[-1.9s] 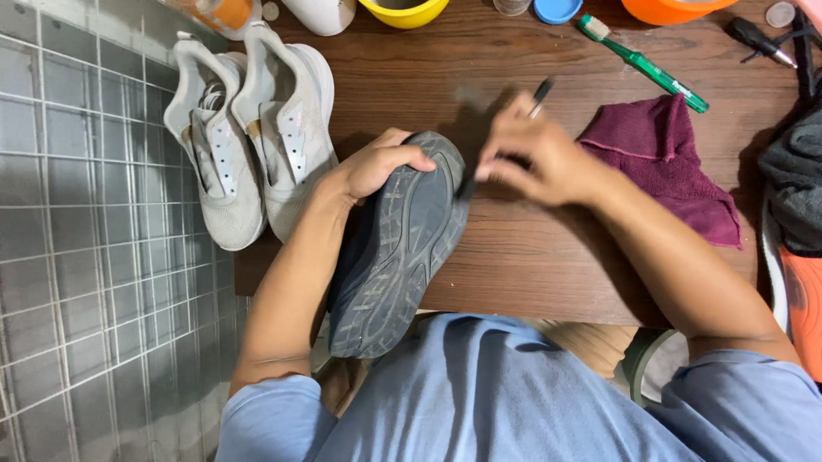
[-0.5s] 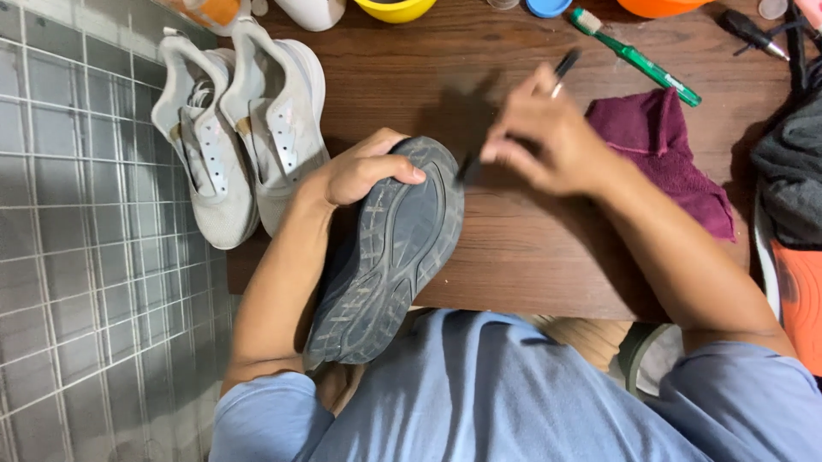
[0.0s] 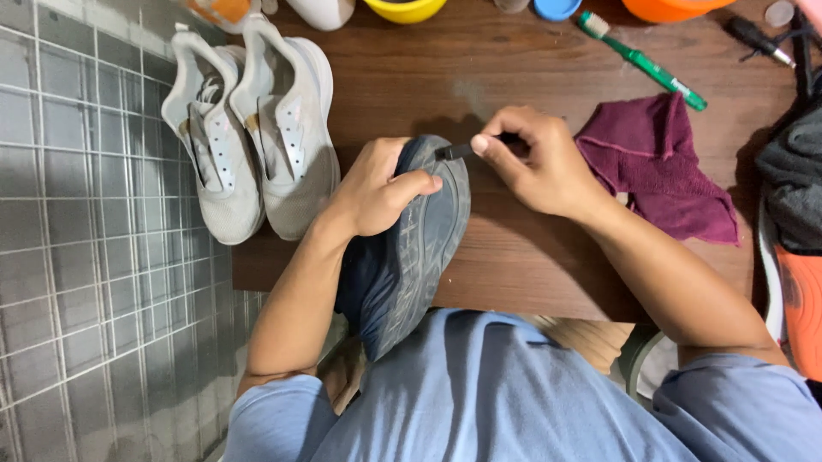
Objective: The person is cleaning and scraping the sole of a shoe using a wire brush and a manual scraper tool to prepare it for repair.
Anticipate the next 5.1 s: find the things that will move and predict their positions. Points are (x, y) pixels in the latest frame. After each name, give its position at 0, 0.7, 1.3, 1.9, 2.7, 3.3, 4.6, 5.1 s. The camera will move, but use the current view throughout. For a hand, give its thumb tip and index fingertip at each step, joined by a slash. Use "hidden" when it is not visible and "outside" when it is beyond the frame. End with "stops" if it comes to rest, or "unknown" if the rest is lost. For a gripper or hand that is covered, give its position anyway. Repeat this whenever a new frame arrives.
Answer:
dark navy shoe with gray sole: (405, 250) (409, 248) (414, 252) (399, 258) (389, 264) (382, 265) (385, 257) (395, 259)
black wire brush: (503, 141) (511, 144) (509, 147) (534, 115) (507, 99) (492, 155) (509, 187) (532, 130)
left hand: (440, 180)/(408, 187) (439, 175)/(412, 188) (447, 180)/(413, 189) (436, 187)/(409, 181) (440, 196)/(411, 189) (435, 197)/(415, 195) (431, 179)/(407, 178) (440, 181)/(414, 178)
right hand: (476, 145)/(483, 152) (481, 142)/(486, 160) (480, 146)/(482, 166) (497, 141)/(504, 145) (477, 168)/(482, 167) (466, 214)/(481, 203) (475, 230)/(482, 221) (486, 172)/(504, 156)

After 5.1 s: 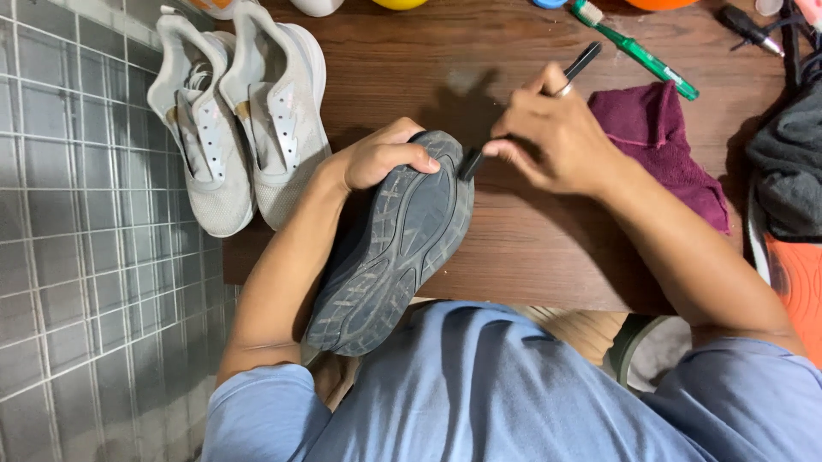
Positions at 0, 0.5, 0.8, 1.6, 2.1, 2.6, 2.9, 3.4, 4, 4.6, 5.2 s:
dark navy shoe with gray sole: (390, 244) (392, 243) (398, 241) (411, 243) (412, 241) (412, 244) (412, 245) (414, 241) (413, 241) stops
black wire brush: (529, 112) (515, 106) (514, 109) (484, 113) (482, 101) (487, 92) (479, 98) (497, 99) (484, 97) (470, 118) (458, 122)
left hand: (436, 165)/(409, 161) (441, 152)/(417, 170) (439, 149)/(408, 159) (430, 117)/(465, 139) (424, 116)/(463, 125) (426, 116)/(457, 141) (427, 120)/(457, 146) (422, 119)/(447, 122) (422, 122)/(449, 124) (424, 129)/(446, 142) (426, 131)/(445, 128)
right hand: (482, 155)/(500, 139) (471, 148)/(487, 142) (474, 137)/(482, 142) (455, 139)/(463, 145) (456, 114)/(467, 128) (460, 103)/(470, 118) (451, 117)/(461, 130) (465, 104)/(486, 126) (454, 106)/(462, 124) (439, 151)/(449, 152) (432, 151)/(442, 155)

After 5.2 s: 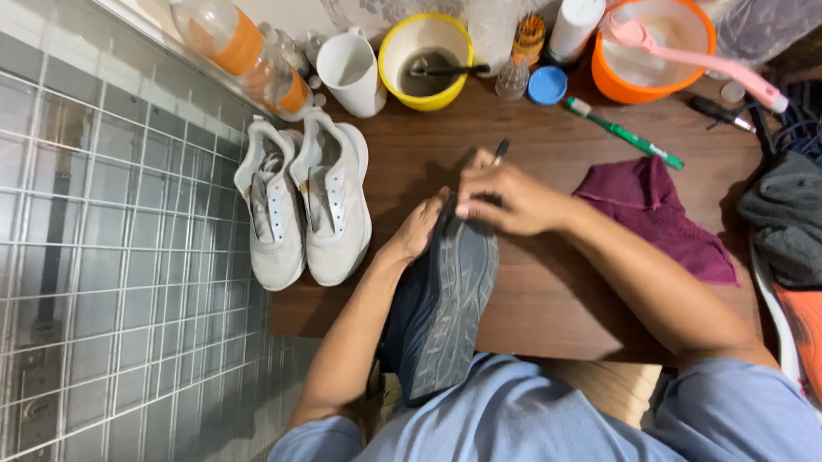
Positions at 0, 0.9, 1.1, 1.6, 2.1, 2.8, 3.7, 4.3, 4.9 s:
black wire brush: (478, 190) (478, 203) (490, 179) (494, 169) (472, 220) (493, 182) (503, 183) (506, 227) (502, 254)
left hand: (450, 200)/(467, 197) (448, 190)/(470, 198) (451, 196)/(467, 201) (449, 191)/(464, 199) (442, 188)/(453, 217) (445, 196)/(460, 210) (446, 197)/(462, 205) (445, 193)/(465, 197) (448, 189)/(466, 195)
right hand: (457, 213)/(466, 217) (457, 237)/(464, 237) (460, 211)/(473, 212) (468, 198)/(476, 197) (451, 254)/(453, 255) (461, 214)/(474, 210) (459, 231)/(477, 227) (471, 252)/(484, 251) (467, 278)/(482, 279)

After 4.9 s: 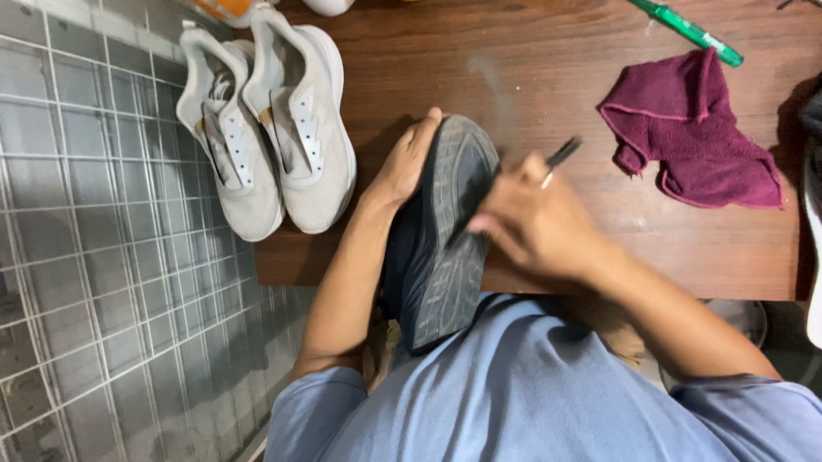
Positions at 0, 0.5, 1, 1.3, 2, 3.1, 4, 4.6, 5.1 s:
black wire brush: (511, 195) (528, 196) (508, 214) (500, 225) (616, 162) stops
black-handled metal scraper tool: hidden hidden hidden hidden hidden (688, 197) (495, 249) (537, 230) (635, 161)
left hand: (442, 111)/(465, 116) (444, 116)/(470, 128) (441, 118)/(465, 122) (437, 116)/(459, 120) (439, 112)/(460, 115) (434, 109)/(454, 112) (433, 116)/(449, 111) (434, 113)/(453, 111) (431, 104)/(456, 133)
right hand: (469, 222)/(486, 221) (483, 221)/(499, 222) (465, 240)/(480, 240) (458, 254)/(473, 254) (722, 58)/(736, 44) (642, 190)/(680, 187) (463, 254)/(465, 247) (515, 231)/(514, 224) (737, 84)/(764, 85)

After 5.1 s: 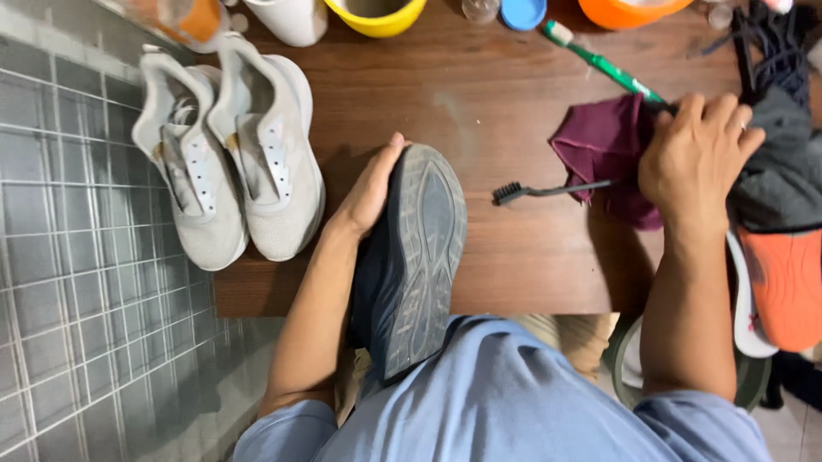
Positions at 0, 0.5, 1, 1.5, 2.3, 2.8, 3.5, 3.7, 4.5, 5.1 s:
black wire brush: (565, 190) (564, 179) (465, 230) (478, 216) (451, 206) (443, 188) (461, 110) (443, 133) (459, 124) (468, 109)
black-handled metal scraper tool: (586, 188) (665, 127) stops
left hand: (397, 133)/(422, 161) (407, 153)/(437, 154) (415, 158)/(422, 144) (426, 155)/(432, 138) (413, 154)/(437, 160) (407, 156)/(424, 147) (403, 152)/(425, 148) (400, 158)/(420, 151) (404, 157)/(419, 144) (406, 160)/(431, 152)
right hand: (664, 121)/(686, 122) (547, 183)/(556, 178) (447, 250)/(459, 250) (448, 243)/(469, 235) (432, 240)/(447, 226) (427, 228)/(435, 218) (435, 133)/(449, 136) (432, 158)/(432, 175) (442, 150)/(446, 167) (447, 107)/(486, 122)

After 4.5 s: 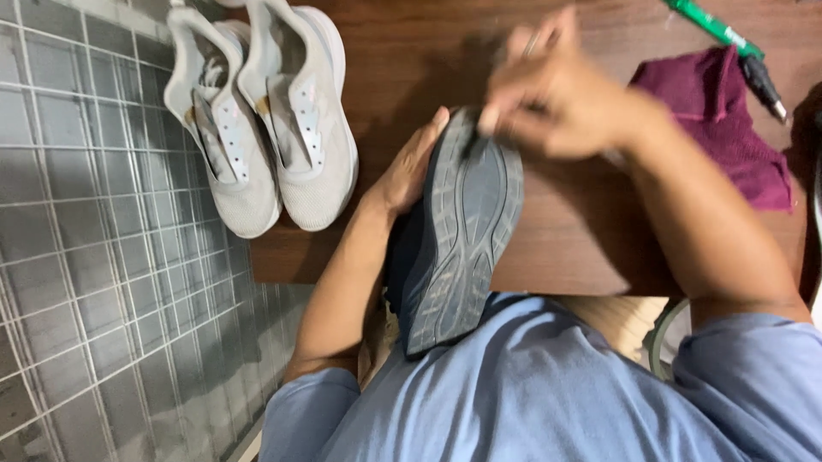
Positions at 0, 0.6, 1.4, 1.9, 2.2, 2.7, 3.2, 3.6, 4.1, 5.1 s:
black wire brush: (516, 87) (526, 68) (489, 197) (564, 146) (566, 99) (528, 89) (535, 108) (526, 62) (503, 71) (616, 71)
left hand: (440, 125)/(456, 110) (443, 128)/(469, 119) (430, 141)/(438, 114) (437, 122)/(475, 126) (442, 122)/(486, 121) (446, 124)/(493, 120) (438, 126)/(482, 128) (438, 124)/(488, 120) (435, 128)/(467, 118) (419, 132)/(446, 116)
right hand: (487, 117)/(489, 136) (495, 67)/(538, 85) (444, 235)/(483, 234) (503, 139)/(534, 177) (507, 97)/(543, 123) (474, 111)/(505, 132) (470, 131)/(518, 155) (481, 56)/(523, 87) (447, 82)/(481, 107) (578, 45)/(588, 82)

